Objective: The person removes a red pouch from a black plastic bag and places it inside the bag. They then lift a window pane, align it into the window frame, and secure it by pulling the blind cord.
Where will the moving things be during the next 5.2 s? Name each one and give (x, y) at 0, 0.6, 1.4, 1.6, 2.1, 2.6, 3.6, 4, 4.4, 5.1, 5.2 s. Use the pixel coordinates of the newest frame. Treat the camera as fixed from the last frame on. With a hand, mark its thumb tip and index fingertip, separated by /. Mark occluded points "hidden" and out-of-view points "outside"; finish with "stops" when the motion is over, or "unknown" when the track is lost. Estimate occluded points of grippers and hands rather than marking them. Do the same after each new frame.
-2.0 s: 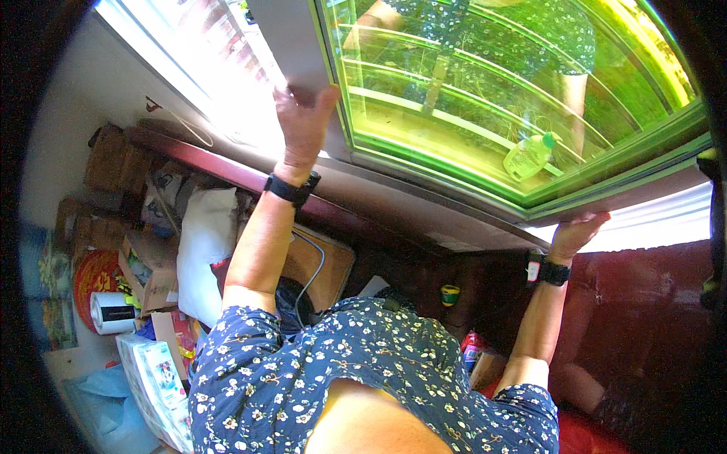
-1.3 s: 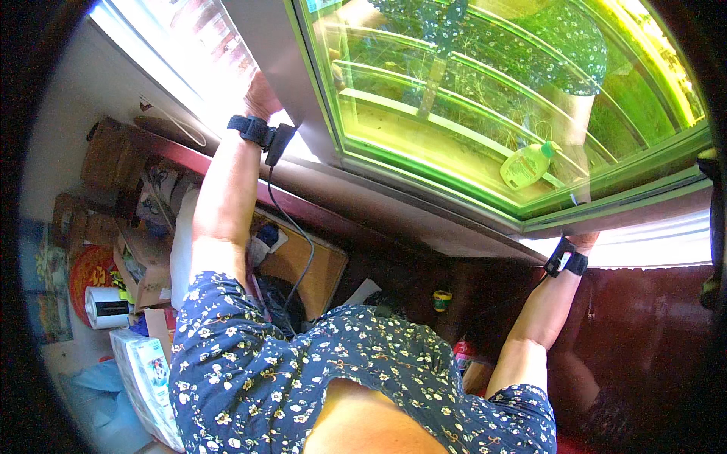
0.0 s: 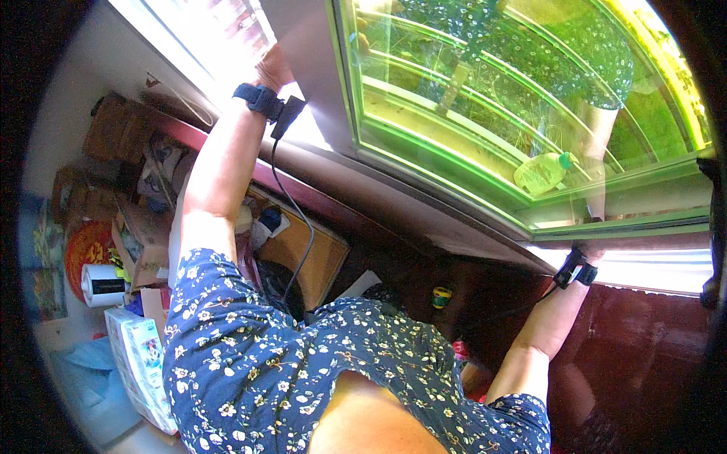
green-tinted window pane with metal frame: (505, 79) (528, 84) (517, 71) (518, 73) (517, 73) (546, 106) (541, 109) (547, 98) (549, 81) (554, 79) (555, 79)
left hand: (308, 31)/(323, 24) (331, 17)/(334, 10) (325, 7)/(327, 0) (321, 8)/(327, 1) outside (425, 7)/(433, 12) (393, 41)/(395, 37) (393, 40)/(393, 36) (369, 58)/(361, 50) (400, 42)/(396, 29) (402, 41)/(398, 29)
right hand: (577, 219)/(588, 220) (593, 210)/(597, 211) (598, 211)/(593, 209) (597, 214)/(592, 212) (610, 199)/(600, 190) (634, 221)/(620, 193) (638, 219)/(626, 197) (635, 214)/(623, 191) (630, 191)/(626, 178) (595, 194)/(602, 198) (596, 193)/(602, 195)

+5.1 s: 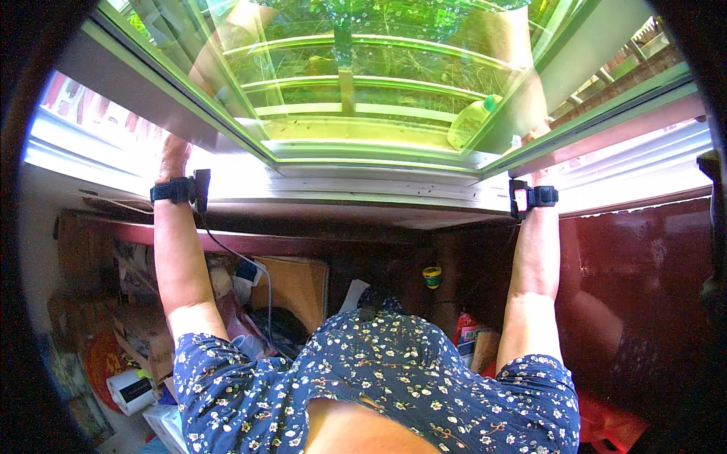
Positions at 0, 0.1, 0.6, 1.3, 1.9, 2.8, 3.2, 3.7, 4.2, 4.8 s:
green-tinted window pane with metal frame: (375, 45) (378, 44) (383, 34) (381, 36) (396, 35) (375, 45) (358, 41) (324, 59) (259, 96) (249, 95)
left hand: (198, 121)/(190, 111) (199, 119)/(191, 109) (199, 115)/(191, 103) (204, 112)/(196, 97) (209, 117)/(202, 99) (205, 127)/(194, 110) (205, 112)/(192, 97) (156, 120)/(154, 110) (107, 163)/(131, 134) (107, 159)/(123, 136)
right hand: (509, 141)/(519, 143) (511, 139)/(519, 138) (518, 140)/(522, 132) (536, 122)/(543, 115) (589, 143)/(572, 124) (518, 141)/(522, 129) (502, 137)/(511, 121) (560, 143)/(540, 114) (564, 177)/(534, 138) (545, 166)/(529, 127)

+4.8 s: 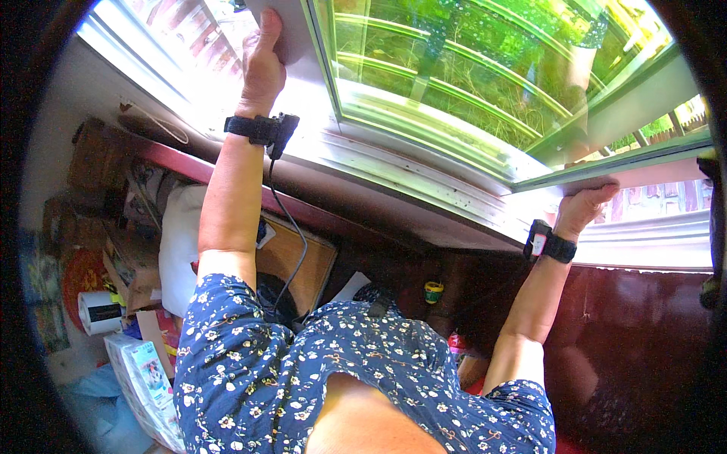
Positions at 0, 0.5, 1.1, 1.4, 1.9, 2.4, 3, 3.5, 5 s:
green-tinted window pane with metal frame: (477, 51) (494, 28) (485, 46) (485, 55) (474, 50) outside hidden hidden (501, 42)
left hand: (259, 18)/(279, 12) (279, 1)/(299, 2) (308, 6)/(319, 16) (327, 22)/(309, 31) (301, 33)/(309, 34) (312, 0)/(315, 6) outside unknown
right hand: (619, 191)/(607, 166) (623, 185)/(605, 157) (603, 170)/(594, 157) (591, 173)/(588, 157) (585, 174)/(569, 151) (613, 167)/(598, 147) (685, 167)/(673, 151) unknown

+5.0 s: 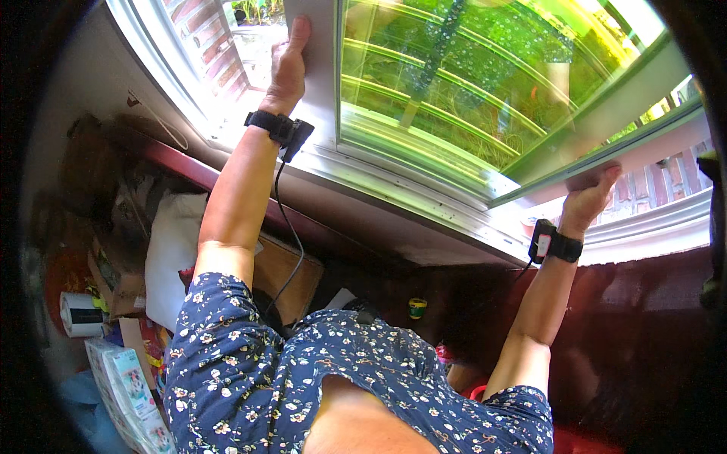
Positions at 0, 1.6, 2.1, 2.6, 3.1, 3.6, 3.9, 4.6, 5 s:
green-tinted window pane with metal frame: (477, 62) (454, 107) (468, 116) (499, 115) (516, 129) (493, 109) (479, 105) (492, 100) (493, 114)
left hand: (301, 22)/(316, 24) (268, 14)/(295, 8) (299, 20)/(318, 16) (358, 60)/(356, 60) (392, 112)/(393, 125) (345, 130)/(355, 143) (334, 145)/(342, 154) (336, 166)/(329, 166) (337, 200)/(337, 196)
right hand: (621, 171)/(606, 152) (640, 201)/(629, 182) (627, 201)/(615, 188) (594, 206)/(580, 196) (573, 218)/(560, 211) (562, 210)/(548, 208) (550, 209)/(533, 205) (560, 213)/(546, 209) (564, 229)/(549, 226)

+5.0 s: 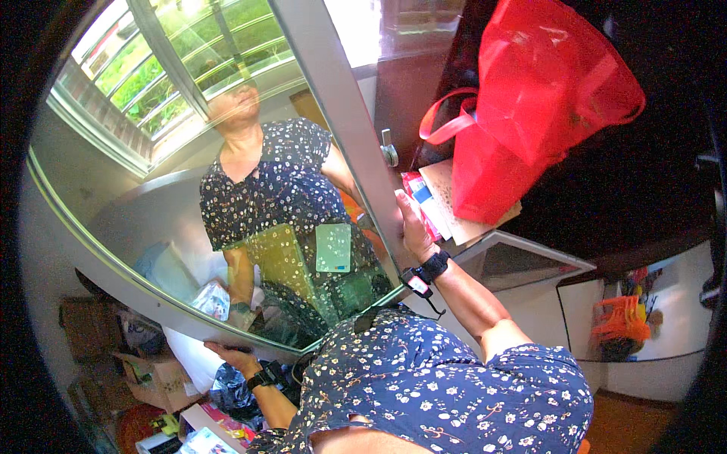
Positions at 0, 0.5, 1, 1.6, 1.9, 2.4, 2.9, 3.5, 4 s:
green-tinted window pane with metal frame: (216, 170) (204, 198) (246, 198) (232, 252) (217, 282) (173, 318) (201, 336) (238, 319) (277, 287)
left hand: (205, 346)/(212, 328) (200, 343)/(205, 332) (212, 336)/(223, 317) (191, 348)/(204, 344) (183, 365)/(199, 365) (169, 407)/(181, 398) (174, 414)/(186, 404) (185, 387)/(189, 374) (194, 332)/(199, 323)
right hand: (401, 190)/(383, 200) (385, 217)/(368, 216) (406, 219)/(392, 218) (368, 264)/(352, 265) (348, 295)/(336, 302) (359, 361)/(354, 344) (382, 361)/(374, 347) (386, 336)/(377, 327) (403, 266)/(394, 267)

